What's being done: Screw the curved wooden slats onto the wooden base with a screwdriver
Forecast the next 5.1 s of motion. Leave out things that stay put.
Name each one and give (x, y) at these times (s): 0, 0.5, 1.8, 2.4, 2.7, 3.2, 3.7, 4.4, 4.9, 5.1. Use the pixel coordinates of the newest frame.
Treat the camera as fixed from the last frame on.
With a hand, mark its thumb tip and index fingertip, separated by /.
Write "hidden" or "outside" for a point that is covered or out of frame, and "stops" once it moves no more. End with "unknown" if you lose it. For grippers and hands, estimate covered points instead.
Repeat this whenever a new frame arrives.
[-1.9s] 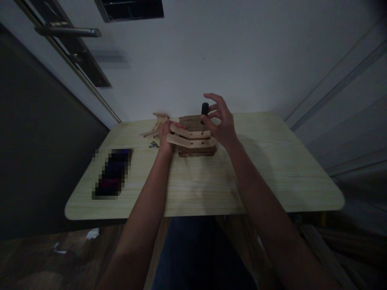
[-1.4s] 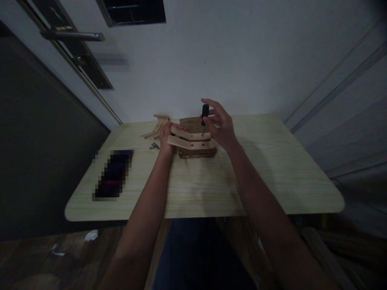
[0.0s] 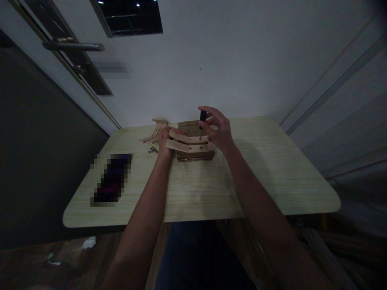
right hand: (199, 123)/(199, 109) (198, 124)/(196, 110) (199, 123)/(198, 109) (200, 123)/(197, 108) (201, 123)/(198, 108) (201, 121)/(198, 108) (207, 117)/(198, 108) (202, 119)/(199, 108) stops

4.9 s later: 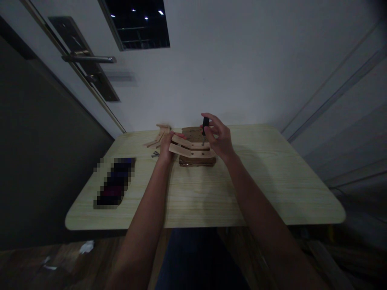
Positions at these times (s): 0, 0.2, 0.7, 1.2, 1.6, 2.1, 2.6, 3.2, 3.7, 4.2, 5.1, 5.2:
left hand: (173, 130)/(181, 136) (172, 130)/(182, 137) (173, 130)/(181, 135) (170, 128)/(182, 136) (180, 137)/(181, 133) (185, 144)/(185, 140) (186, 150)/(186, 144) (188, 151)/(187, 144) stops

